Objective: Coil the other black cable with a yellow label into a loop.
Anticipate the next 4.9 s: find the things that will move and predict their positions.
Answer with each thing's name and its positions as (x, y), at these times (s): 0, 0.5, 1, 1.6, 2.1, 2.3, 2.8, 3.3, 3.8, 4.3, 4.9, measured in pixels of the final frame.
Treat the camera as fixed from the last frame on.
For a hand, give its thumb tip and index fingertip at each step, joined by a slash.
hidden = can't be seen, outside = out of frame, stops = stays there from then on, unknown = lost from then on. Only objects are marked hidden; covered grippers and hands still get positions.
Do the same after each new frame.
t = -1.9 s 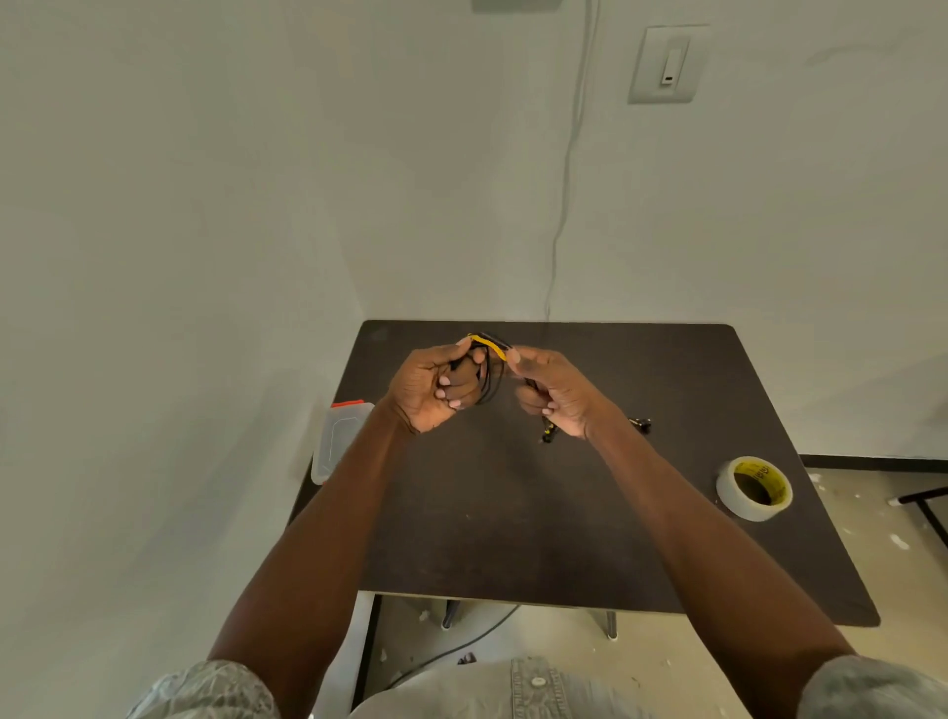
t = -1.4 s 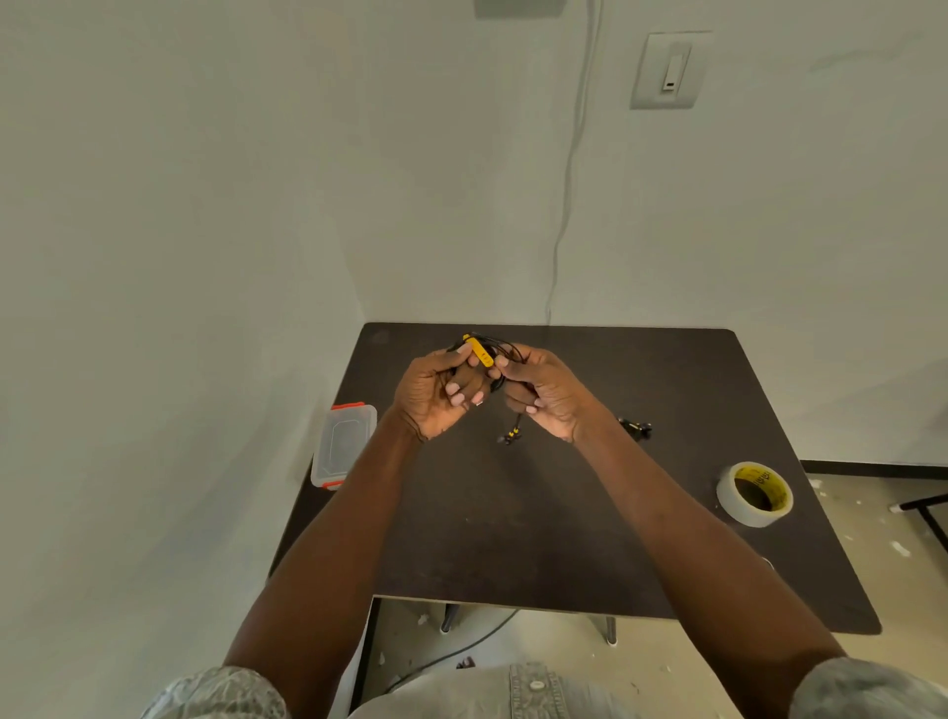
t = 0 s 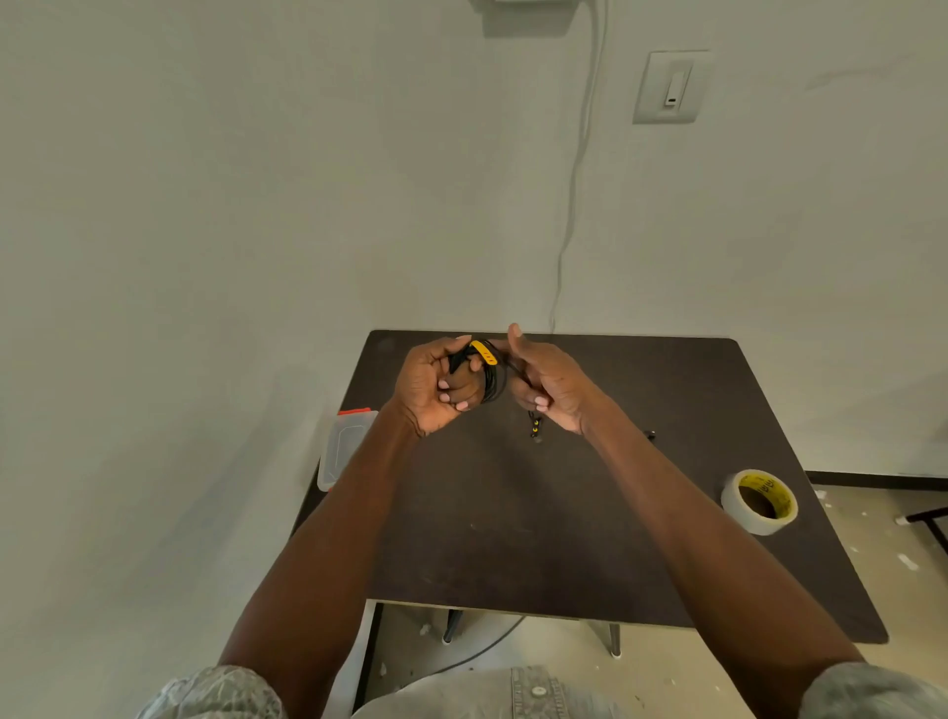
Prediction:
black cable with yellow label: (478, 369) (473, 362) (483, 358) (487, 378) (479, 377) (481, 373) (484, 369) (497, 380) (495, 393) (502, 407) (505, 398)
left hand: (469, 342)/(480, 370) (457, 339)/(469, 359) (462, 336)/(491, 352) (501, 363)/(485, 376) (481, 361)/(491, 370) (483, 343)/(493, 363) (482, 346)/(494, 355) (492, 355)/(499, 369) (489, 369)/(498, 384) (495, 383)/(505, 398) (502, 374)/(511, 389)
right hand: (509, 328)/(480, 361) (487, 351)/(496, 352) (499, 343)/(507, 337) (494, 359)/(506, 360) (516, 358)/(510, 364) (523, 347)/(514, 354) (511, 368)/(497, 369) (500, 375)/(499, 374) (507, 394)/(515, 384) (521, 409)/(526, 394) (525, 398)/(525, 380)

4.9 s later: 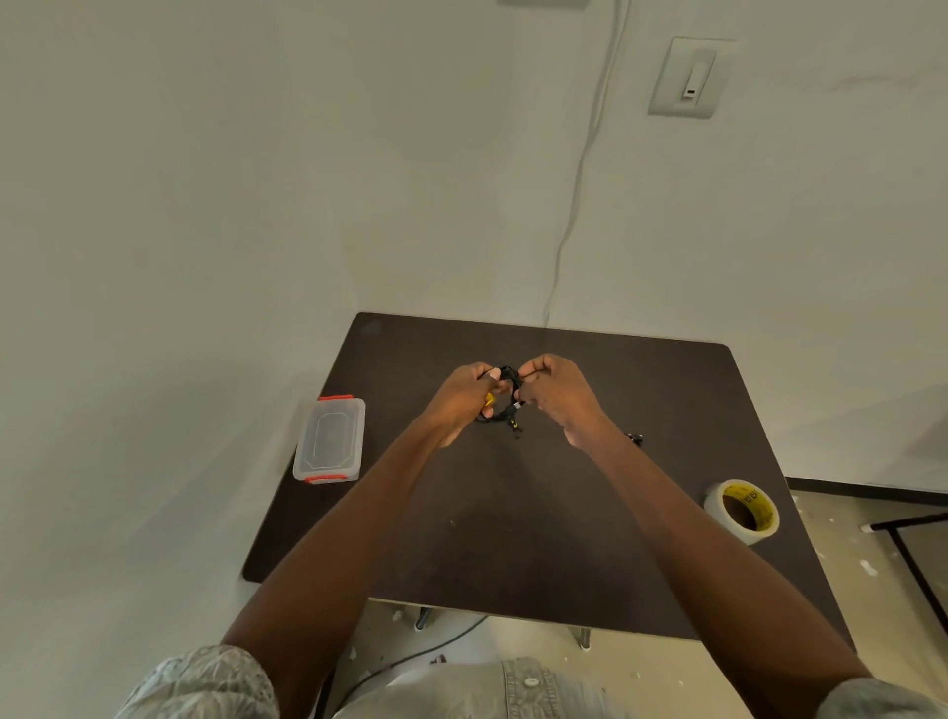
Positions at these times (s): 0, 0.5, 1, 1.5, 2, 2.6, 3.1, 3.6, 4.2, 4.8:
black cable with yellow label: (498, 396) (506, 388) (506, 385) (497, 377) (498, 384) (504, 384) (518, 379) (520, 382) (520, 392) (517, 395)
left hand: (495, 370)/(504, 387) (506, 363)/(514, 378) (503, 361)/(510, 377) (492, 351)/(501, 366) (494, 358)/(502, 377) (501, 358)/(511, 376) (519, 354)/(523, 372) (514, 356)/(522, 375) (519, 365)/(527, 384) (515, 370)/(523, 388)
right hand: (518, 397)/(520, 379) (526, 388)/(535, 381) (517, 382)/(516, 390) (522, 384)/(532, 378) (517, 381)/(518, 385) (523, 376)/(531, 365) (523, 373)/(538, 362) (539, 374)/(536, 375) (536, 390)/(516, 383) (539, 390)/(518, 384)

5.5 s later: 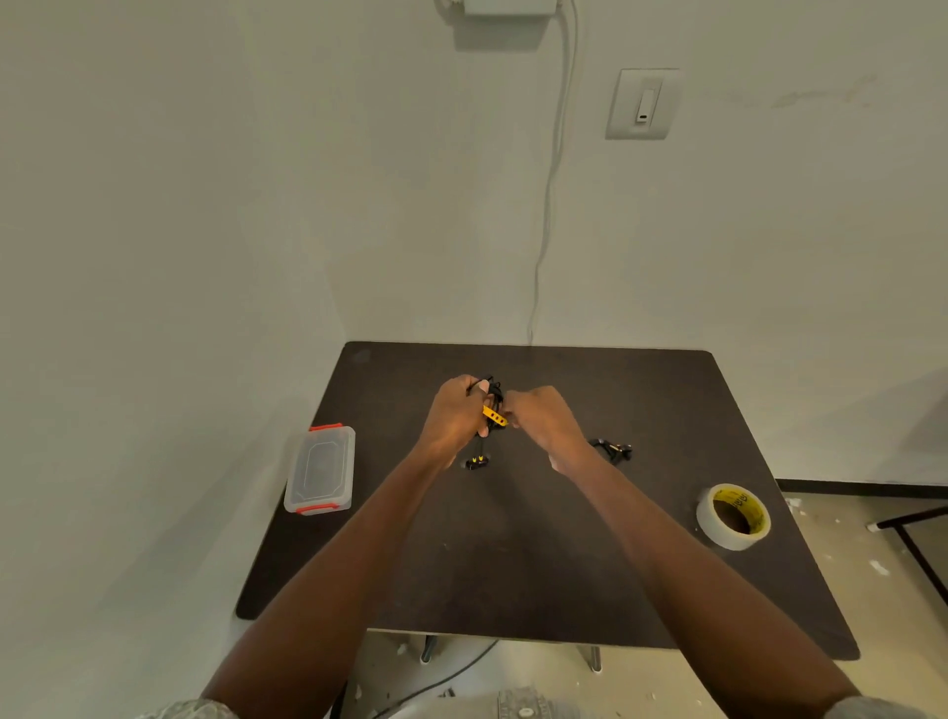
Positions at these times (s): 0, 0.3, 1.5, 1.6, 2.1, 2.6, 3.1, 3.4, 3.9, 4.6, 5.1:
left hand: (480, 382)/(487, 405) (486, 386)/(492, 405) (479, 395)/(482, 407) (471, 392)/(478, 406) (476, 391)/(485, 406) (492, 391)/(503, 399) (485, 384)/(497, 393) (496, 391)/(509, 400) (482, 381)/(495, 392) (486, 368)/(498, 382) (484, 366)/(495, 379)
right hand: (505, 407)/(515, 420) (512, 408)/(510, 423) (512, 409)/(513, 410) (511, 419)/(509, 419) (525, 410)/(515, 417) (526, 429)/(515, 418) (509, 408)/(508, 403) (515, 402)/(519, 401) (521, 413)/(511, 404) (519, 405)/(507, 390) (521, 388)/(522, 380)

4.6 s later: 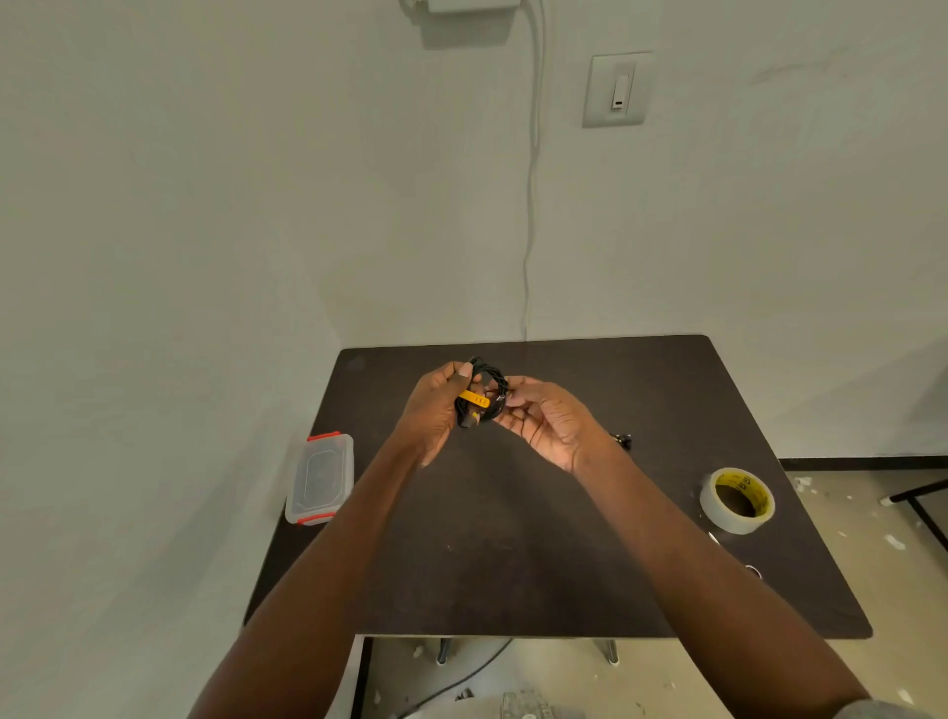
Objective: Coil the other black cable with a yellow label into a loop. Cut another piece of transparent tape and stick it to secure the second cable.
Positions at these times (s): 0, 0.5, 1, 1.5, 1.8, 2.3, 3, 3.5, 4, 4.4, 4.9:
black cable with yellow label: (480, 394) (484, 391) (489, 384) (511, 395) (526, 414) (516, 473) (513, 504) stops
transparent tape roll with yellow core: (736, 501) (736, 501) (736, 501) (736, 501) (736, 501) (736, 501) (736, 501) (736, 501) (734, 498) (720, 502) (717, 473)
left hand: (470, 367)/(483, 380) (468, 366)/(481, 378) (472, 360)/(483, 372) (495, 377)/(508, 384) (510, 398)/(522, 403) (507, 455)/(511, 464) (503, 497)/(489, 494) (490, 473)/(484, 480) (652, 487)/(653, 497) (694, 483)/(709, 495) (693, 447)/(706, 473)
right hand: (506, 402)/(492, 388) (507, 385)/(506, 377) (503, 397)/(499, 378) (530, 391)/(522, 408) (543, 409)/(548, 415) (536, 474)/(524, 466) (528, 488)/(530, 479) (557, 476)/(552, 480) (745, 455)/(753, 453) (766, 509)/(766, 524) (766, 478)/(766, 479)

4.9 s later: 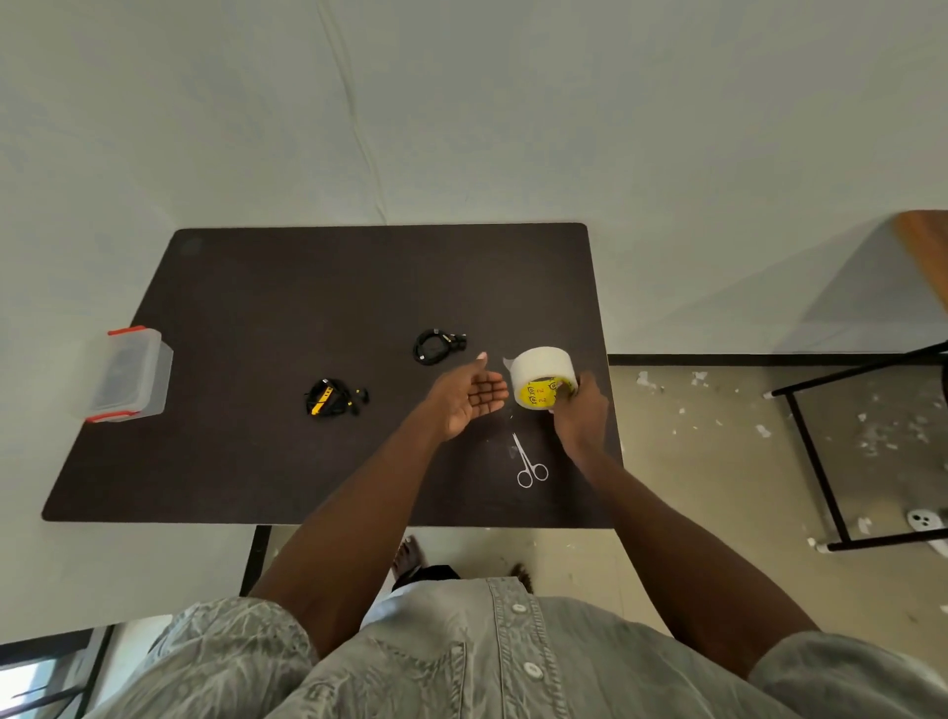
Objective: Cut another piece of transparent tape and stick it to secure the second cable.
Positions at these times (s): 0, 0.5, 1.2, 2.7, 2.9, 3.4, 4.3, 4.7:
small silver scissors: (529, 464) (529, 464) (529, 464) (529, 464) (532, 466) (539, 471) (515, 436) (507, 440)
left hand: (487, 357)/(501, 383) (498, 389)/(499, 390) (493, 386)/(495, 386) (502, 403)/(503, 398) stops
right hand: (563, 388)/(566, 388) (552, 391)/(562, 383) (550, 391)/(564, 375) (522, 488)/(542, 472) (540, 470)/(542, 473) (540, 471)/(551, 470) (525, 444)/(503, 434) (497, 449)/(498, 450)

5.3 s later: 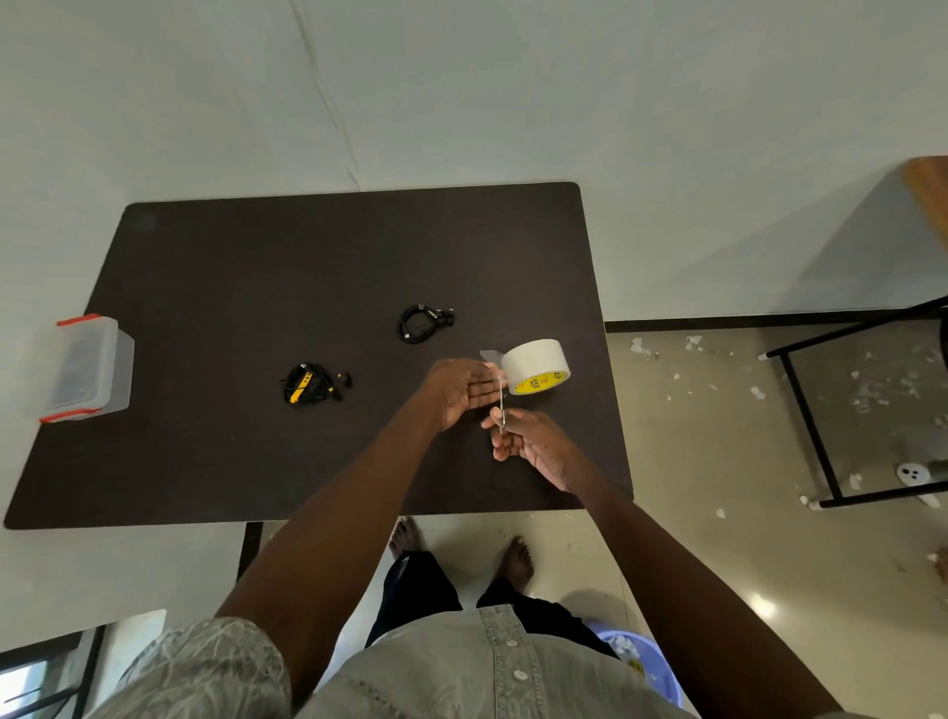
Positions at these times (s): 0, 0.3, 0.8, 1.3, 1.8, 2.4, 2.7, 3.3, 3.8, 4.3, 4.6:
small silver scissors: (502, 409) (505, 400) (507, 397) (508, 398) (507, 399) (508, 399) (508, 397) (518, 405) (513, 396) (510, 393) (508, 388)
right hand: (489, 413)/(481, 428) (496, 406)/(483, 416) (497, 404)/(485, 413) (499, 405)/(485, 415) (496, 406)/(485, 414) (499, 412)/(491, 418) (499, 409)/(491, 419) (509, 399)/(498, 425) (507, 393)/(498, 411) (501, 386)/(493, 409) (500, 390)/(493, 410)

